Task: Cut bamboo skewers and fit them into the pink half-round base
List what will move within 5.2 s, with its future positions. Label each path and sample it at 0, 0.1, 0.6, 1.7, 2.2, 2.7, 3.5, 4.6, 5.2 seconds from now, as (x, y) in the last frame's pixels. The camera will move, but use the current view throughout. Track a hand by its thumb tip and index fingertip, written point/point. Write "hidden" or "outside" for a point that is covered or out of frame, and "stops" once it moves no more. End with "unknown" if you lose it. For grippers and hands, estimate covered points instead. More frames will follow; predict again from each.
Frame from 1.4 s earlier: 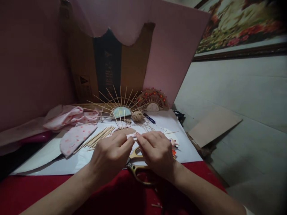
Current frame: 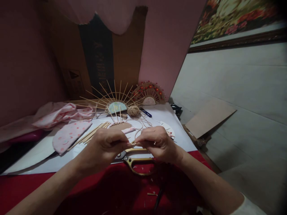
bamboo skewer: (133, 143) (125, 142) (121, 134) (121, 149) (122, 148) (125, 147) (129, 135) (130, 136) (131, 133)
short bamboo skewer piece: hidden (154, 136) (151, 134) (136, 156) (133, 158) (130, 154) (131, 136) (132, 137) (133, 133)
left hand: (131, 143)/(127, 150) (127, 140)/(124, 146) (124, 129)/(125, 133) (124, 129)/(128, 129) (123, 128)/(125, 127) (119, 123)/(118, 124) (124, 127)/(123, 128) (123, 127)/(123, 128) (125, 129)/(126, 127)
right hand: (139, 142)/(135, 147) (140, 140)/(137, 144) (140, 135)/(133, 132) (124, 131)/(124, 139) (119, 131)/(122, 141) (118, 134)/(115, 140) (131, 137)/(133, 146) (132, 138)/(133, 148) (138, 137)/(139, 142)

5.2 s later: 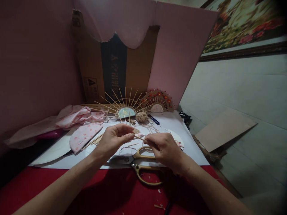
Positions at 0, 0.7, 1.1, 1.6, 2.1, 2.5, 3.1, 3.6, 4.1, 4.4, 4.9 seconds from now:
gold-handled scissors: (134, 161) (134, 161) (134, 161) (134, 161) (133, 162) (132, 161) (149, 138) (149, 140) (150, 142) (150, 143) (150, 145)
bamboo skewer: (141, 139) (140, 120) (147, 134) (142, 140) (121, 119) (117, 112) (118, 113) (131, 125) (133, 128) (133, 130) (133, 131)
short bamboo skewer piece: (142, 139) (138, 123) (144, 137) (141, 143) (120, 121) (116, 115) (117, 115) (128, 129) (129, 131) stops
left hand: (136, 134)/(136, 132) (135, 132)/(135, 139) (144, 141)/(142, 149) (146, 142)/(140, 154) (126, 123)/(126, 126) (118, 119)/(119, 123) (118, 120)/(120, 124) (130, 129)/(129, 137) (131, 132)/(131, 140) stops
right hand: (147, 143)/(148, 148) (144, 139)/(143, 142) (150, 127)/(150, 131) (143, 137)/(147, 144) (152, 161)/(146, 158) (147, 168)/(143, 156) (150, 158)/(148, 138) (150, 161)/(147, 140) (151, 163)/(148, 141) (150, 161)/(147, 141) (149, 159)/(148, 144)

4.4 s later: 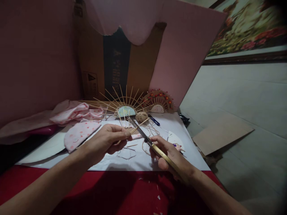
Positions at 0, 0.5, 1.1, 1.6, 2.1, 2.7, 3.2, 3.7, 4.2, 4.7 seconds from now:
gold-handled scissors: (152, 145) (151, 147) (151, 146) (151, 147) (150, 148) (150, 147) (149, 148) (150, 147) (148, 149) (148, 150)
bamboo skewer: (134, 130) (134, 131) (133, 128) (132, 128) (130, 130) stops
short bamboo skewer piece: (130, 133) (130, 133) hidden hidden (122, 128) (120, 127) (122, 127) (120, 127) (117, 127) (121, 128)
left hand: (133, 132)/(132, 141) (133, 132)/(132, 142) (129, 132)/(131, 133) (127, 132)/(127, 136) (132, 130)/(121, 141) (131, 130)/(126, 139) (130, 131)/(124, 141) (129, 131)/(126, 137) (131, 131)/(126, 138) (127, 130)/(122, 141)
right hand: (152, 165)/(148, 143) (150, 162)/(149, 145) (149, 162)/(149, 146) (147, 164)/(148, 146) (147, 167)/(147, 148) (146, 166)/(148, 149) (146, 167)/(147, 150) (146, 166)/(147, 150) (148, 169)/(147, 151) (146, 170)/(146, 153)

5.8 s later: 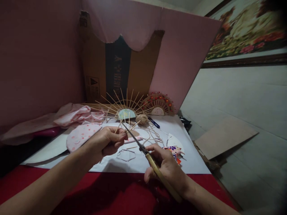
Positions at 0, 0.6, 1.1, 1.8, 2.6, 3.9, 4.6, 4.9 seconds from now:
gold-handled scissors: (145, 152) (146, 152) (130, 170) stops
bamboo skewer: (128, 132) (128, 132) (114, 131) (143, 147) (145, 150) (123, 140) (119, 134) (124, 131)
short bamboo skewer piece: (117, 130) (116, 131) (109, 140) (142, 162) (142, 161) (130, 138) (118, 135) (126, 133)
left hand: (129, 137)/(120, 139) (128, 134)/(120, 138) (123, 126)/(121, 129) (137, 150)/(137, 152) (139, 153)/(138, 156) (132, 127)/(138, 137) (123, 120)/(125, 127) (129, 127)/(130, 131)
right hand: (143, 174)/(144, 156) (143, 172)/(143, 154) (142, 180)/(132, 169) (151, 150)/(147, 143) (150, 151)/(150, 151) (150, 148)/(145, 147) (142, 129)/(127, 140) (145, 132)/(131, 140)

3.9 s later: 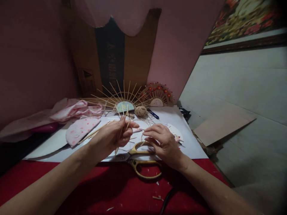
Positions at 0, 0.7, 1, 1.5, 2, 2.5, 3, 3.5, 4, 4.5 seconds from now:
bamboo skewer: (121, 131) (115, 126) (121, 123) (121, 121) (123, 121) (122, 123) (126, 123) (130, 130) (133, 126) (96, 182)
short bamboo skewer piece: (125, 128) (116, 125) (123, 123) (122, 121) (124, 122) (120, 123) (125, 122) (103, 131) stops
left hand: (129, 118)/(136, 128) (119, 111)/(121, 119) (125, 118)/(127, 122) (125, 118)/(126, 124) (130, 124)/(129, 124) (128, 122)/(127, 122) (133, 126)/(132, 132) (104, 126)/(100, 128) (86, 109)/(89, 109) (85, 95)/(88, 104)
right hand: (148, 138)/(143, 137) (140, 120)/(125, 132) (143, 122)/(129, 131) (144, 121)/(129, 130) (144, 123)/(130, 132) (140, 123)/(126, 133) (130, 142)/(128, 148) (132, 139)/(132, 147) (133, 140)/(132, 146) (119, 183)/(122, 183)

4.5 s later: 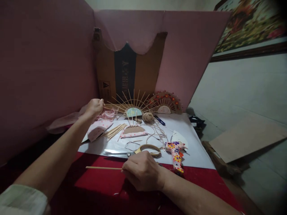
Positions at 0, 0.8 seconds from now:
bamboo skewer: (108, 168) (117, 171)
left hand: (103, 101)/(105, 108) (108, 97)/(107, 99)

